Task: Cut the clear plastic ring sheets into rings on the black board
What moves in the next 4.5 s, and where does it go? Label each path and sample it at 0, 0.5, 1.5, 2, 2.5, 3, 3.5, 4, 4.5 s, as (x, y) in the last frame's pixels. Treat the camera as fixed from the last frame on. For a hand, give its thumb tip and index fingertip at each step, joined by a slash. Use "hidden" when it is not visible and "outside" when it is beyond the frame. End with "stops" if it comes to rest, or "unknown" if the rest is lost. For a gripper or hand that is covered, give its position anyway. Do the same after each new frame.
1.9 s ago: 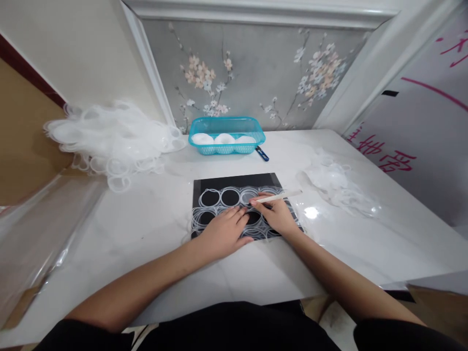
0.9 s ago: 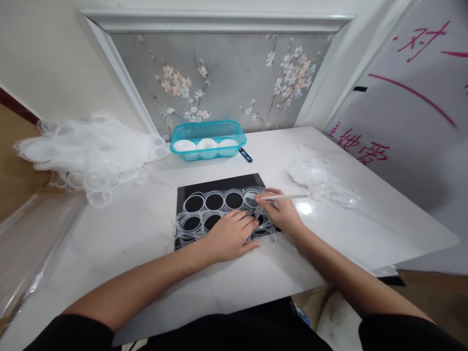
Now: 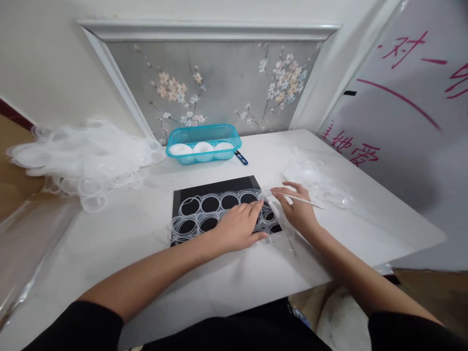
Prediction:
white craft knife: (298, 199) (294, 198) (329, 155) (301, 197) (267, 196) (270, 168) (268, 180) (263, 188) (264, 174)
left hand: (268, 237)/(262, 203) (278, 244)/(270, 217) (267, 253)/(269, 220) (191, 196)/(187, 201) (165, 186)/(164, 191) (204, 197)/(198, 185) (261, 226)/(249, 200) (258, 230)/(249, 203) outside/(143, 2)
right hand: (278, 191)/(272, 191) (273, 202)/(269, 204) (313, 163)/(309, 166) (280, 205)/(280, 210) (257, 208)/(258, 209) (252, 178)/(251, 179) (251, 186)/(249, 190) (259, 179)/(251, 181) (248, 176)/(245, 182)

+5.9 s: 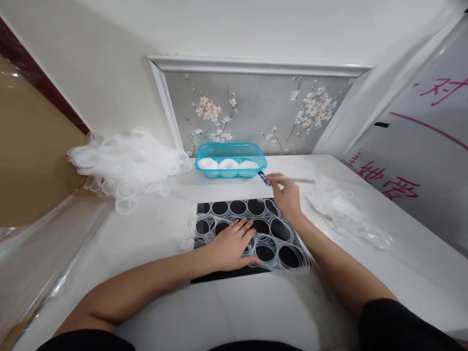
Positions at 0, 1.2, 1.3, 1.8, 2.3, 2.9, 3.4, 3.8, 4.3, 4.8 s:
white craft knife: (292, 179) (287, 165) (285, 173) (239, 202) (238, 203) (238, 204) (282, 160) (225, 208) (226, 207) (222, 228)
left hand: (261, 263)/(255, 230) (255, 256)/(244, 225) (255, 257)/(245, 225) (239, 257)/(226, 227) (236, 256)/(223, 227) (236, 254)/(223, 226) (236, 262)/(228, 236) (233, 269)/(217, 236) stops
right hand: (279, 172)/(272, 174) (267, 168)/(262, 168) (261, 170)/(256, 171) (221, 211)/(220, 212) (220, 213)/(218, 214) (221, 215)/(218, 216) (253, 162)/(249, 165) (209, 218)/(206, 220) (209, 218)/(207, 219) (210, 225)/(206, 228)

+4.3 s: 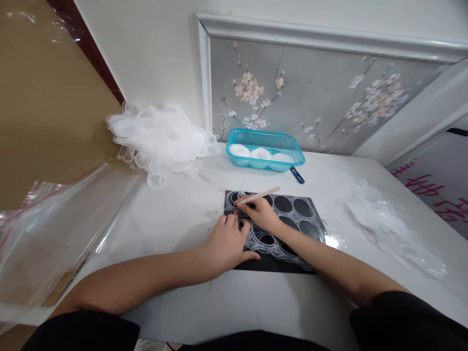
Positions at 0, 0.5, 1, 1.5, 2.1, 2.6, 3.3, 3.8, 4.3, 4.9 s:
white craft knife: (257, 195) (250, 216) (357, 187) outside outside (323, 208) (325, 221) (338, 222) (311, 212) hidden
clear plastic ring sheet: (272, 229) (272, 231) (276, 227) (304, 226) hidden hidden hidden hidden hidden hidden
bunch of cut plastic rings: hidden hidden (312, 201) (455, 297) outside (284, 222) (283, 215) (292, 200) (313, 197) (348, 208)
left hand: (259, 258)/(243, 223) (259, 259)/(244, 222) (252, 240)/(252, 218) (308, 218)/(311, 212) (452, 234)/(422, 220) (276, 184)/(267, 191) (277, 197)/(272, 203) (296, 209)/(289, 207) (311, 234)/(300, 223) (293, 216)/(297, 209)
right hand: (239, 203)/(235, 205) (238, 211)/(233, 213) (324, 185)/(318, 185) outside outside (305, 205)/(294, 205) (294, 202)/(284, 193) (294, 200)/(310, 162) (329, 177)/(318, 157) (389, 220)/(382, 209)

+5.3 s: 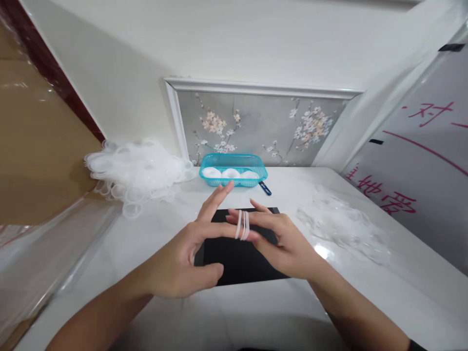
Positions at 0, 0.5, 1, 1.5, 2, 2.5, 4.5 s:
white craft knife: hidden hidden (266, 226) (262, 224) (258, 223) hidden (258, 233)
bunch of cut plastic rings: (243, 225) (247, 223) (235, 243) (246, 219) (239, 227) (251, 217) hidden
left hand: (227, 260)/(252, 236) (236, 246)/(238, 249) (217, 245)/(252, 215) (213, 244)/(239, 256) (213, 247)/(244, 225) (224, 246)/(252, 224) unknown
right hand: (256, 236)/(226, 218) (266, 239)/(242, 210) (268, 276)/(217, 278) (274, 231)/(236, 207) (257, 250)/(234, 202) (265, 230)/(238, 197) (267, 239)/(267, 236)

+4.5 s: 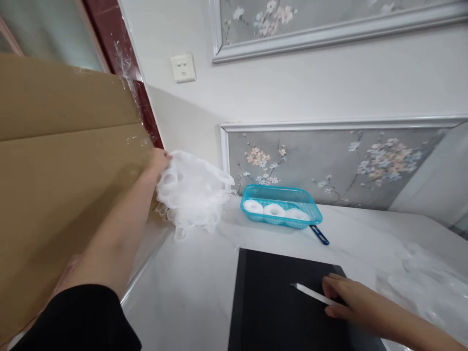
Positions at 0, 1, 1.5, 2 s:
white craft knife: (316, 294) (299, 295) (256, 255) (231, 234)
right hand: (332, 309)/(332, 303) (287, 289)/(284, 287) (242, 249)/(249, 249) (218, 227)/(226, 233)

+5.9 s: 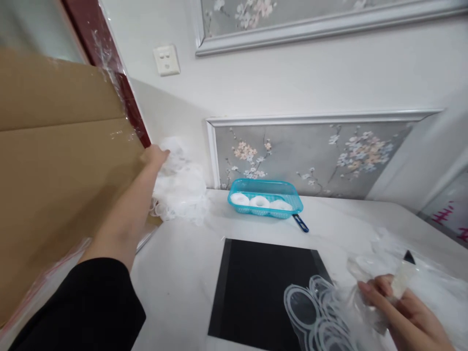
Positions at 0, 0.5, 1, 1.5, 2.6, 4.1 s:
white craft knife: (399, 285) (434, 215) (448, 202) (328, 189) (351, 160) (414, 230)
clear plastic ring sheet: (325, 314) (347, 345) (325, 322) (238, 273) (250, 206) (260, 273)
right hand: (358, 284)/(383, 297) (356, 273)/(399, 258) (387, 273)/(429, 238) (290, 243)/(323, 224) (340, 184)/(342, 179) (363, 249)/(397, 236)

